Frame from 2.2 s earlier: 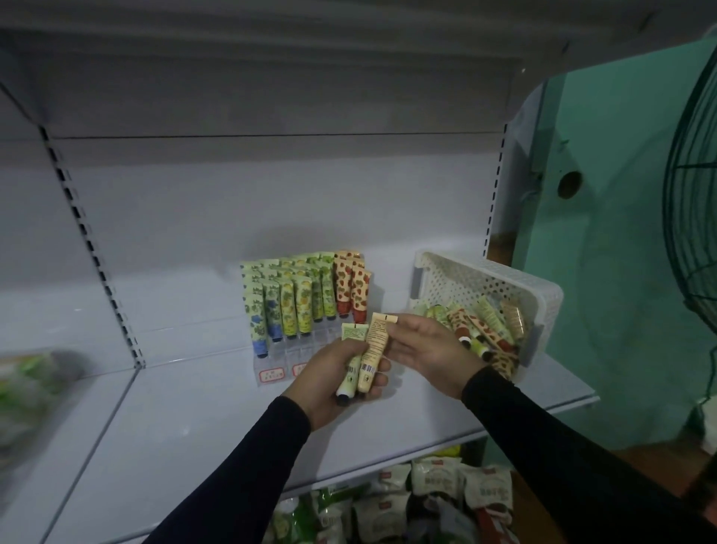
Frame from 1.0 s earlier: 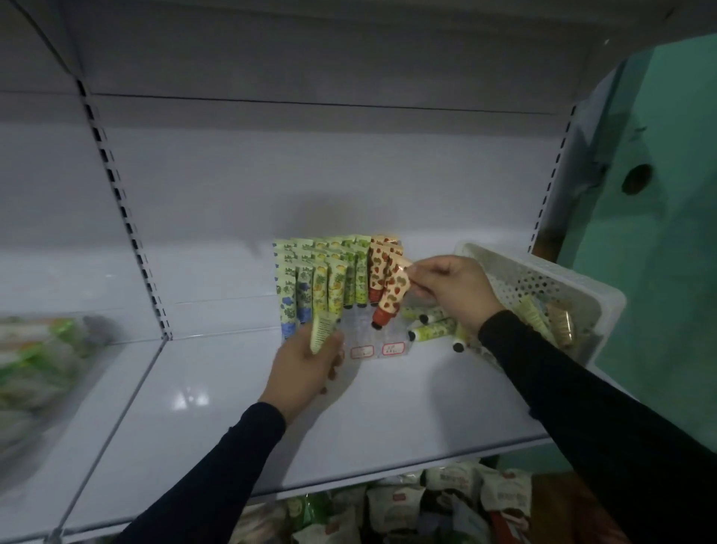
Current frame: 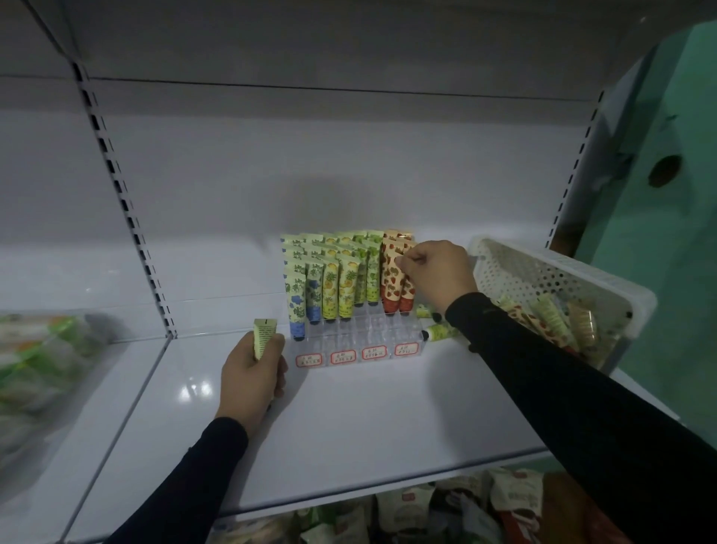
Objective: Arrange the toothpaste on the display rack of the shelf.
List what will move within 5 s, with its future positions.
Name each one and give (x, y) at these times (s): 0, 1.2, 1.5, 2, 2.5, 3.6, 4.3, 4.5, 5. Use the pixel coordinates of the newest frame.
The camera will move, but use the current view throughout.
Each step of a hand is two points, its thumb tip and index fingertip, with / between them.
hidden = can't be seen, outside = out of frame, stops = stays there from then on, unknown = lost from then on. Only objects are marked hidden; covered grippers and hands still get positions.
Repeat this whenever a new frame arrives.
green tube with black cap: (264, 343) (266, 344) (265, 344) (264, 344) (262, 342) (402, 321) (408, 300) (398, 289) (370, 280)
left hand: (277, 336)/(279, 356) (280, 338)/(281, 357) (280, 338)/(280, 357) (279, 338)/(279, 358) (270, 341)/(270, 344) (390, 332)/(400, 337) (337, 339)/(339, 364) (300, 352)/(289, 349) (310, 374)/(288, 369)
right hand: (400, 255)/(403, 265) (400, 254)/(404, 267) (396, 253)/(403, 267) (397, 252)/(405, 267) (415, 239)/(416, 262) (439, 277)/(424, 293) (429, 270)/(426, 278) (414, 259)/(412, 266) (383, 247)/(380, 260)

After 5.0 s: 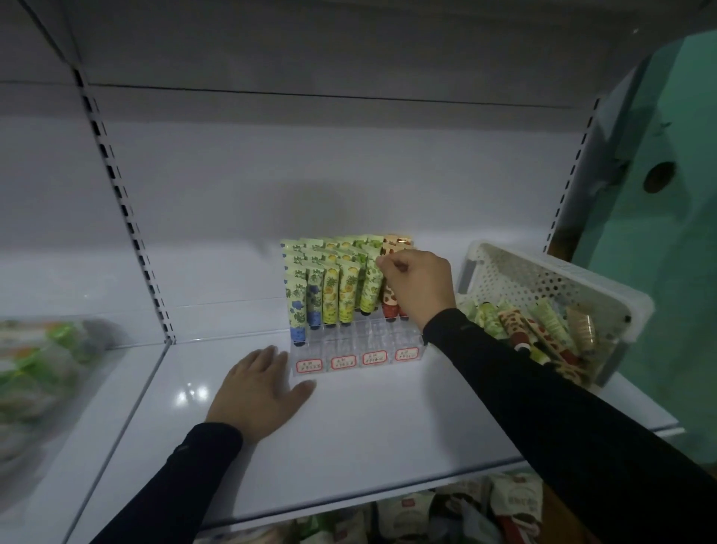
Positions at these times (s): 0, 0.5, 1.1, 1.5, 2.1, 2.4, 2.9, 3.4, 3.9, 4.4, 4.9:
red-capped orange patterned tube: hidden hidden hidden hidden hidden hidden hidden hidden (509, 314) (511, 298) (506, 292)
yellow-green tube with black cap: hidden hidden hidden hidden hidden hidden hidden hidden (491, 324) (489, 324) (467, 315)
left hand: (310, 379)/(288, 375) (310, 380)/(289, 368) (310, 380)/(291, 369) (311, 380)/(294, 365) (313, 373)/(292, 366) (321, 362)/(305, 357) (471, 347)/(456, 334) (483, 339)/(465, 327) (501, 352)/(474, 324) (492, 355)/(468, 333) (463, 344)/(451, 304)
right hand: (384, 252)/(381, 265) (370, 262)/(372, 279) (365, 259)/(368, 274) (365, 260)/(372, 281) (413, 247)/(416, 275) (473, 296)/(472, 304) (493, 330)/(507, 330) (504, 325)/(508, 328) (505, 329)/(506, 326) (512, 307)/(517, 299) (495, 298)/(490, 304)

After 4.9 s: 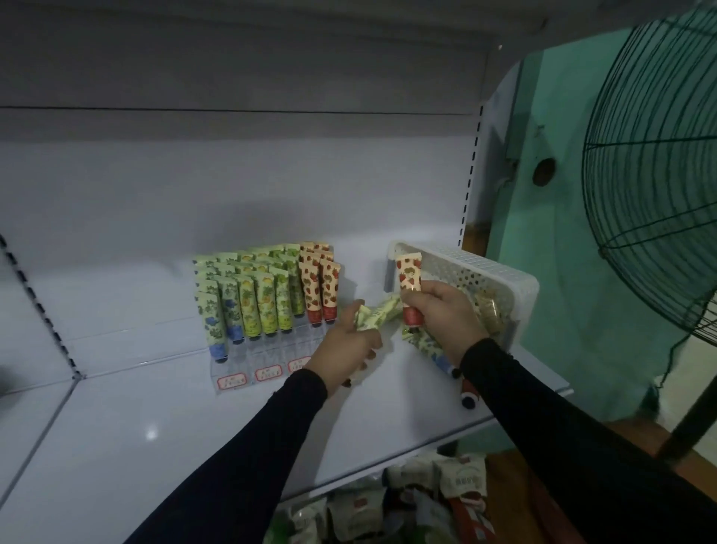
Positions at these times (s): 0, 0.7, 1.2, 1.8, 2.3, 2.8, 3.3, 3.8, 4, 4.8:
red-capped orange patterned tube: (410, 287) (320, 296) (283, 294) (273, 298) stops
green tube with black cap: (369, 319) hidden hidden (250, 351) (251, 352) (250, 352) (251, 352) (252, 350) (254, 352) (291, 345)
yellow-green tube with black cap: (382, 312) (258, 331) (238, 345) (236, 346) (236, 346) (235, 346) (236, 346) (235, 346) (237, 346) (268, 341)
left hand: (378, 340)/(368, 303) (270, 348)/(260, 320) (251, 362)/(248, 340) (250, 363)/(248, 340) (251, 363)/(248, 340) (250, 361)/(248, 338) (250, 362)/(248, 341) (251, 360)/(246, 340) (253, 360)/(247, 345) (285, 356)/(288, 340)
right hand: (402, 293)/(399, 299) (340, 267)/(349, 294) (315, 267)/(318, 285) (300, 270)/(309, 289) (298, 268)/(304, 289) (296, 268)/(312, 294) (296, 268)/(311, 293) (302, 252)/(313, 281) (302, 264)/(312, 292) (307, 319)/(306, 325)

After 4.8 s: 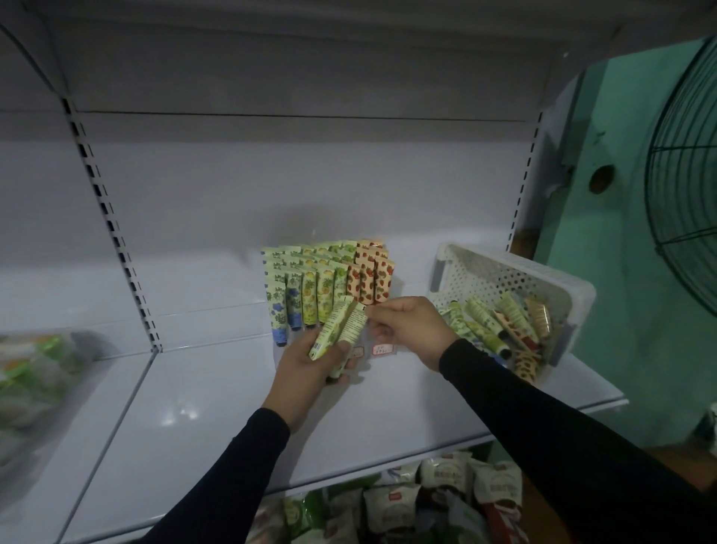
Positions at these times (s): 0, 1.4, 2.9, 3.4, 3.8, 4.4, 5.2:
green tube with black cap: (351, 333) (383, 291) (378, 291) (353, 319) (336, 319) (334, 318) (336, 301)
yellow-green tube with black cap: (330, 328) (310, 341) (301, 340) (324, 330) (304, 345) (304, 350) (241, 341)
left hand: (346, 342)/(348, 328) (327, 350)/(314, 350) (318, 350)/(309, 351) (350, 341)/(338, 329) (322, 331)/(334, 335) (325, 337)/(332, 338) (257, 345)/(249, 363)
right hand: (366, 310)/(364, 316) (394, 267)/(393, 272) (394, 262)/(389, 270) (373, 292)/(361, 291) (357, 296)/(354, 295) (352, 292)/(349, 293) (350, 276)/(349, 281)

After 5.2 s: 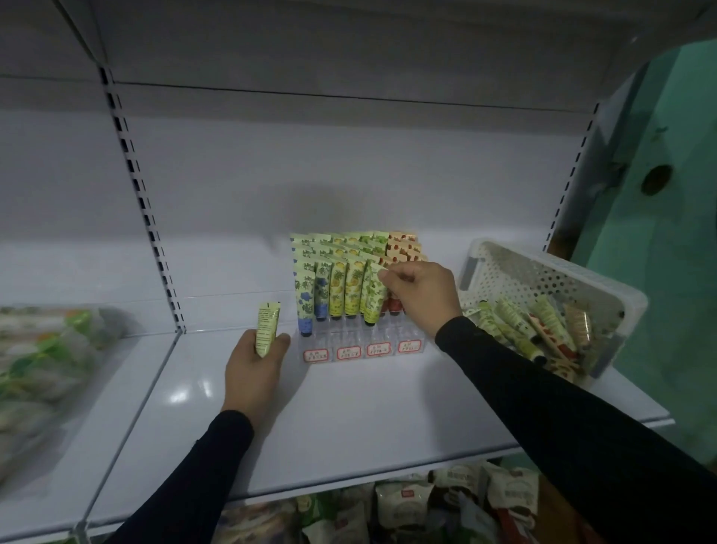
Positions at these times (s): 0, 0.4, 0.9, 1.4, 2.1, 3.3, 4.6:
yellow-green tube with black cap: (267, 329) (265, 329) (266, 329) (266, 329) (271, 329) (349, 323) (340, 298)
left hand: (282, 334)/(274, 352) (283, 335)/(274, 352) (284, 335)/(275, 353) (285, 336)/(275, 352) (286, 338)/(275, 338) (345, 339)/(357, 344) (321, 373)/(295, 358)
right hand: (383, 269)/(381, 274) (378, 272)/(378, 283) (376, 270)/(377, 287) (373, 270)/(383, 292) (388, 258)/(389, 288) (369, 298)/(365, 299) (349, 272)/(353, 291)

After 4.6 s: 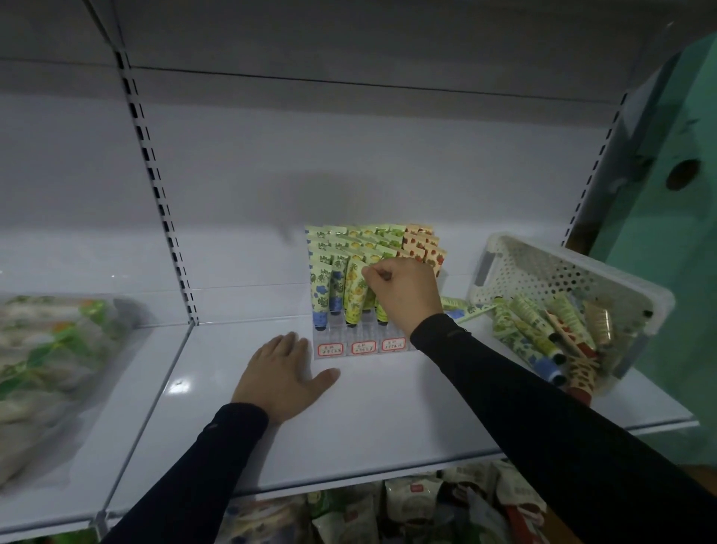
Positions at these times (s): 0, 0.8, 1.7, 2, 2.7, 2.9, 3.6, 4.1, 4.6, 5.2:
bunch of green and blue tubes: hidden hidden hidden hidden hidden hidden (498, 314) (485, 304) (372, 359) (308, 369)
yellow-green tube with black cap: hidden hidden hidden hidden hidden hidden (530, 308) (519, 313) (405, 332) (368, 346)
left hand: (336, 368)/(309, 352) (336, 369)/(309, 353) (337, 366)/(309, 356) (333, 364)/(310, 361) (493, 366)/(474, 332) (501, 334)/(487, 315) (504, 327)/(481, 299) (490, 320)/(477, 298) (389, 367)/(398, 320) (329, 363)/(333, 340)
right hand: (366, 265)/(370, 285) (360, 262)/(371, 288) (367, 254)/(383, 290) (398, 274)/(396, 284) (523, 337)/(532, 320) (512, 340)/(524, 329) (511, 338)/(514, 333) (497, 326)/(510, 336) (381, 335)/(382, 321) (355, 337)/(356, 332)

